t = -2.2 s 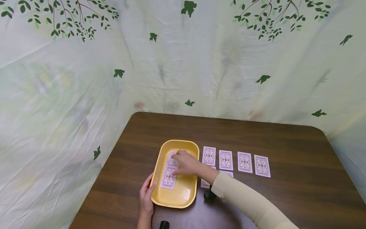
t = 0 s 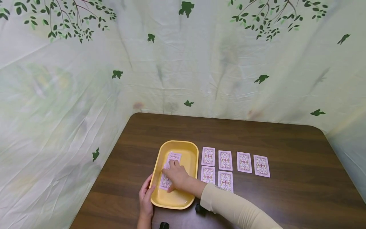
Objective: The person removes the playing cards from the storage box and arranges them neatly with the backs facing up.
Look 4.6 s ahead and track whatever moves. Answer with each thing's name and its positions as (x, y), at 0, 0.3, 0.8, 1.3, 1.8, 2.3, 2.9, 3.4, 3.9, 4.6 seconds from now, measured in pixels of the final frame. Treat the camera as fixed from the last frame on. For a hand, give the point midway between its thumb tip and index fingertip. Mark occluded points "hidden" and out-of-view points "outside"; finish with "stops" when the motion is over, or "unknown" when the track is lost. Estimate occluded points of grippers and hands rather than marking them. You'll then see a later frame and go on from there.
pink-backed playing card: (167, 180) (167, 180) (167, 178) (176, 170) (214, 159) (239, 174) (250, 190) (250, 190) (249, 187) (247, 185)
right hand: (160, 182) (160, 182) (158, 181) (168, 171) (204, 162) (230, 177) (239, 191) (238, 193) (237, 189) (236, 188)

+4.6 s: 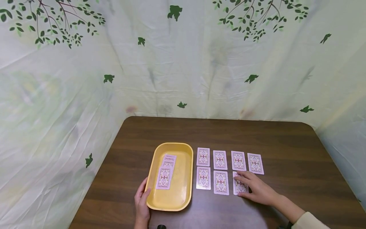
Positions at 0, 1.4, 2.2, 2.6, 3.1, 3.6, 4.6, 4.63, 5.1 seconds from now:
right hand: (231, 186) (230, 183) (187, 156) (166, 167) (155, 176) (156, 180) stops

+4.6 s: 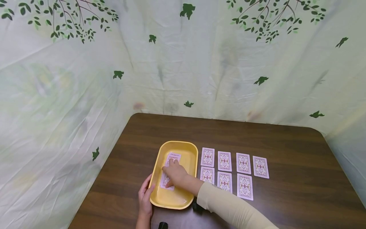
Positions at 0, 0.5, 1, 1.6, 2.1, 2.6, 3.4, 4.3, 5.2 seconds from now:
pink-backed playing card: (167, 178) (167, 177) (169, 170) (198, 155) (231, 163) (252, 177) (266, 191) stops
right hand: (160, 179) (158, 178) (160, 174) (189, 159) (221, 166) (242, 180) (254, 194) stops

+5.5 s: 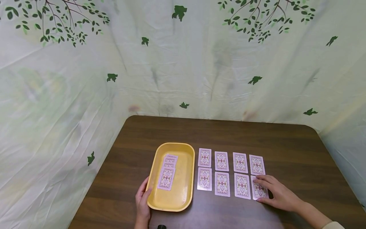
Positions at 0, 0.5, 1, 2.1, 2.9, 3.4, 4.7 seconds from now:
right hand: (249, 191) (241, 167) (201, 151) (159, 175) stops

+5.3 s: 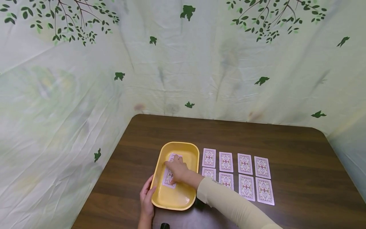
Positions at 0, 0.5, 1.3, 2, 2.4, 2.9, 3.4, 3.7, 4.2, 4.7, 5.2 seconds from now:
pink-backed playing card: (170, 177) (169, 177) (173, 169) (197, 160) (209, 169) (216, 196) (210, 204) stops
right hand: (163, 174) (163, 176) (164, 170) (186, 163) (199, 173) (205, 198) (201, 208) (199, 210) (199, 208) stops

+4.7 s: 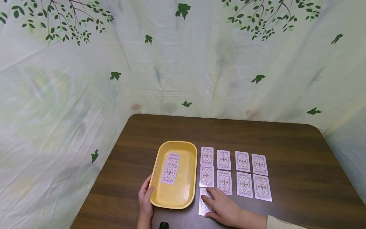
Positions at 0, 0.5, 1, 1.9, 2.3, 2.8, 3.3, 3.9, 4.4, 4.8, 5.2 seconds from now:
right hand: (198, 205) (198, 205) (198, 206) (198, 175) (182, 157) (164, 168) (162, 177) stops

